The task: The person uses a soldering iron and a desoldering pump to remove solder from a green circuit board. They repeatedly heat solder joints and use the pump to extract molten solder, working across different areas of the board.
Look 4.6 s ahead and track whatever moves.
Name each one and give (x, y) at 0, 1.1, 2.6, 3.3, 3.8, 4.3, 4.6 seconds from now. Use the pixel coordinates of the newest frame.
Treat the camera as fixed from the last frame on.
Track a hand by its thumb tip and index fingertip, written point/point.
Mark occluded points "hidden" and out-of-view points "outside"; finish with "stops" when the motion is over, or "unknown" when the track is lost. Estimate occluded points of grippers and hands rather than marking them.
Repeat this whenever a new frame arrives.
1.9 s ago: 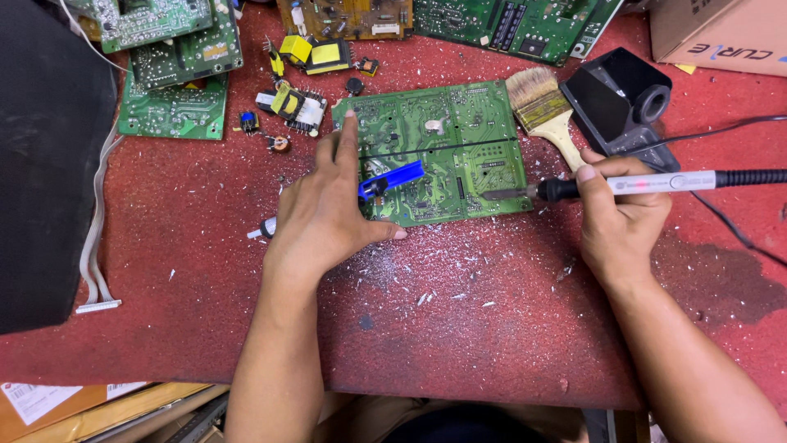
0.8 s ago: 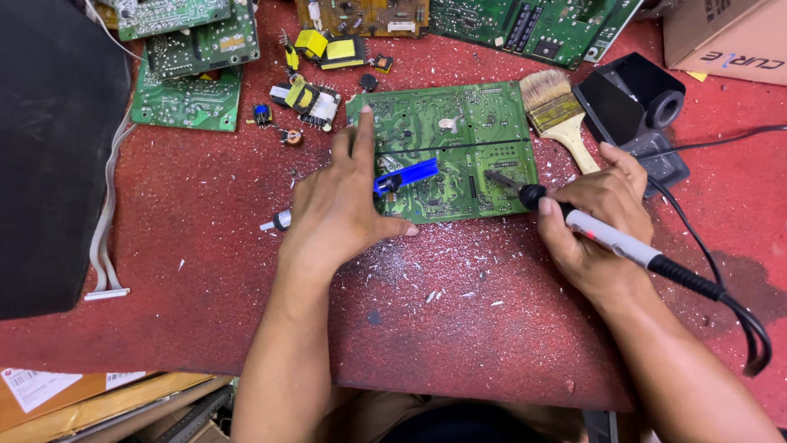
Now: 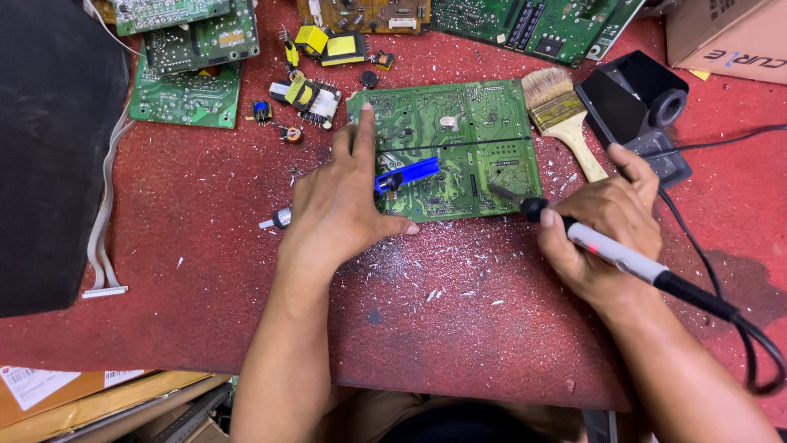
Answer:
white and black soldering iron: (603, 246) (595, 240) (605, 246) (576, 251) (607, 238) (611, 206) (610, 205)
right hand: (544, 207)/(555, 217) (538, 200)/(547, 210) (550, 213)/(560, 214) (519, 218)/(531, 220) (546, 211)/(558, 219) (567, 183)/(571, 194) (567, 183)/(571, 192)

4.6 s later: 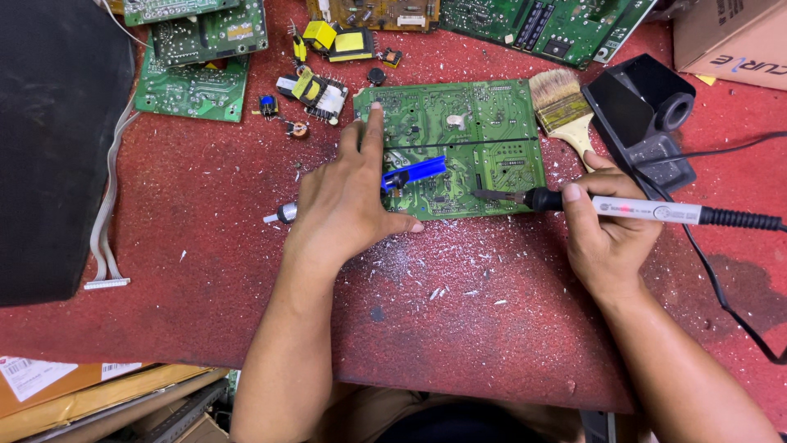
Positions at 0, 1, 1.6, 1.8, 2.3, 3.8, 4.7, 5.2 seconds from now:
white and black soldering iron: (615, 207) (611, 200) stops
blue and silver desoldering pump: (360, 190) (363, 190) (364, 192) (364, 192) (309, 116) (349, 132) (342, 132) (377, 118)
left hand: (421, 228)/(373, 106) (425, 230)/(378, 106) (424, 229)/(379, 107) (424, 229)/(379, 109) (304, 93)/(326, 53) (257, 137)/(382, 159) (296, 111)/(359, 91) (393, 121)/(388, 81)
right hand: (572, 183)/(576, 193) (546, 192)/(555, 185) (549, 180)/(554, 181) (550, 179)/(554, 180) (549, 182)/(555, 176) (549, 185)/(553, 177) stops

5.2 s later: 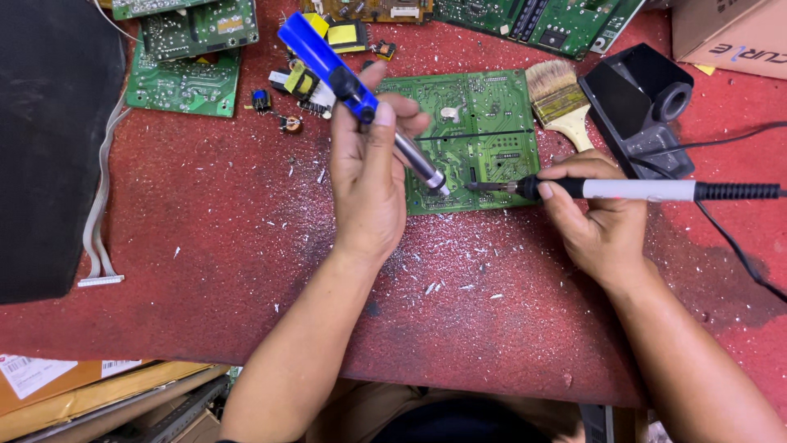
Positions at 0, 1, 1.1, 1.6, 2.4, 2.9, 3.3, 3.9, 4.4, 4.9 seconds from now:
white and black soldering iron: (609, 188) (607, 194) (608, 192) (609, 190) (637, 171) (628, 173) (631, 171) (620, 188) (614, 190) (609, 204)
blue and silver desoldering pump: (369, 111) (383, 122) (384, 122) (390, 125) (263, 114) (265, 132) (261, 120) (343, 121) (348, 121) (365, 120)
left hand: (385, 114)/(380, 72) (377, 124)/(395, 93) (382, 124)/(398, 94) (390, 125)/(403, 95) (144, 151)/(302, 134) (148, 126)/(295, 162) (217, 89)/(228, 34) (294, 104)/(351, 94) (304, 107)/(359, 96) (362, 117)/(377, 97)
right hand: (544, 182)/(547, 173) (542, 186)/(545, 175) (542, 185)/(545, 174) (545, 183)/(547, 172) (598, 159)/(609, 157) (581, 164)/(588, 161) (601, 159)/(595, 158) (584, 174)/(585, 175) (576, 176)/(575, 178) (554, 193)/(564, 185)

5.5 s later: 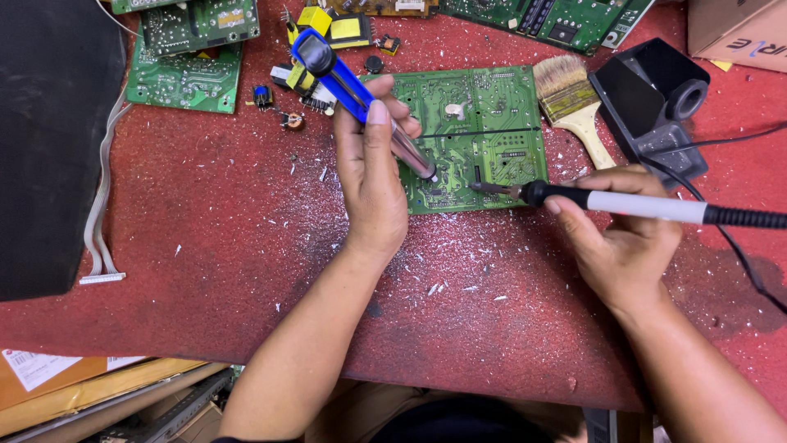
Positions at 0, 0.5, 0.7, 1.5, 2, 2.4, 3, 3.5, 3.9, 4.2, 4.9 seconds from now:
white and black soldering iron: (614, 203) (616, 197) (615, 200) (614, 203) (612, 207) (609, 211) (607, 212) (613, 193) (614, 195) (620, 186) (634, 181)
blue and silver desoldering pump: (369, 112) (349, 126) (343, 146) (362, 128) (382, 123) (385, 123) (387, 122) (389, 124) (392, 125) (398, 127) (348, 151)
left hand: (374, 112)/(385, 87) (272, 123)/(377, 137) (257, 128)/(365, 168) (324, 119)/(382, 105) (386, 126)/(393, 93) (375, 122)/(396, 93) (379, 125)/(396, 93) (397, 128)/(396, 90) (399, 128)/(399, 91) (409, 130)/(406, 94) (247, 134)/(370, 187)
right hand: (554, 198)/(594, 182) (556, 193)/(584, 181) (555, 197)/(580, 183) (557, 202)/(581, 185) (554, 208)/(576, 189) (552, 210)/(575, 190) (548, 221)/(596, 174) (553, 199)/(577, 175) (555, 201)/(579, 171) (562, 193)/(589, 167) (580, 187)/(601, 164)

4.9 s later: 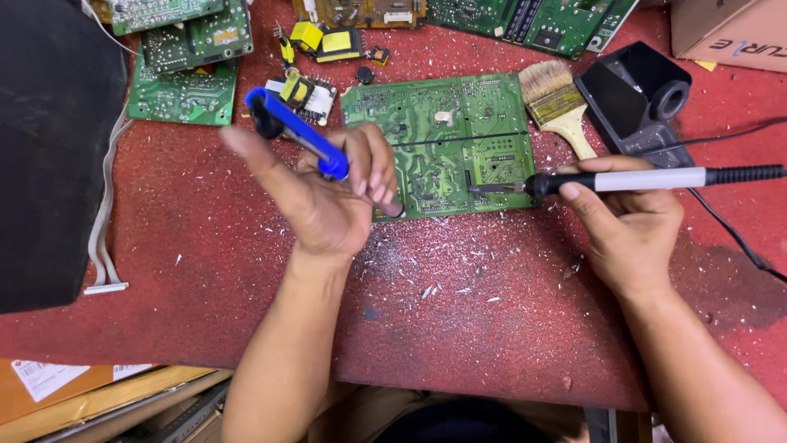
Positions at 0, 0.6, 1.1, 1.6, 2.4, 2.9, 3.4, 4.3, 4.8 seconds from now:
white and black soldering iron: (617, 181) (611, 182) (608, 180) (606, 175) (608, 175) (606, 172) (596, 173) stops
blue and silver desoldering pump: (331, 160) (344, 169) (322, 158) (345, 137) (372, 126) (371, 125) (375, 128) (371, 127) (369, 133)
left hand: (234, 146)/(355, 193) (275, 124)/(362, 201) (294, 127)/(301, 79) (344, 130)/(351, 98) (377, 121)/(375, 88) (380, 122)/(371, 85) (381, 129)/(374, 87) (379, 127)/(374, 91) (374, 132)/(361, 90)
right hand: (566, 188)/(585, 166) (560, 187)/(581, 166) (559, 186)/(575, 165) (558, 180)/(570, 165) (559, 180)/(573, 165) (556, 178)/(571, 164) (541, 185)/(560, 163) stops

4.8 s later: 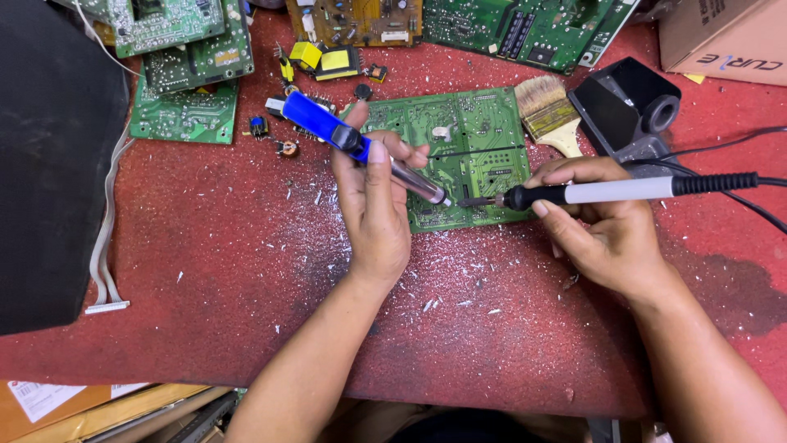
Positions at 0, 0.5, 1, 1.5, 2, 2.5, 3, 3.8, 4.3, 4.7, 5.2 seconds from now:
white and black soldering iron: (592, 192) (590, 195) (598, 189) (636, 194) (620, 195) (617, 192) (611, 194) (607, 190) (606, 195) (604, 190) (594, 193)
blue and silver desoldering pump: (369, 151) (369, 151) (382, 154) (413, 163) (374, 197) (344, 170) (354, 143) (315, 162) (325, 145) (338, 148) (370, 137)
left hand: (375, 151)/(361, 110) (376, 152)/(364, 110) (396, 156)/(381, 115) (442, 174)/(440, 140) (332, 148)/(389, 213) (309, 139)/(323, 102) (357, 131)/(339, 88) (283, 139)/(327, 165) (293, 135)/(345, 122) (298, 137)/(346, 127) (337, 122)/(379, 113)
right hand: (539, 204)/(551, 177) (538, 207)/(549, 180) (546, 203)/(561, 177) (582, 198)/(603, 180) (568, 202)/(585, 182) (567, 197)/(586, 180) (566, 195)/(583, 180) (566, 190)/(581, 175) (561, 194)/(576, 179) (559, 188)/(573, 176) (553, 192)/(567, 178)

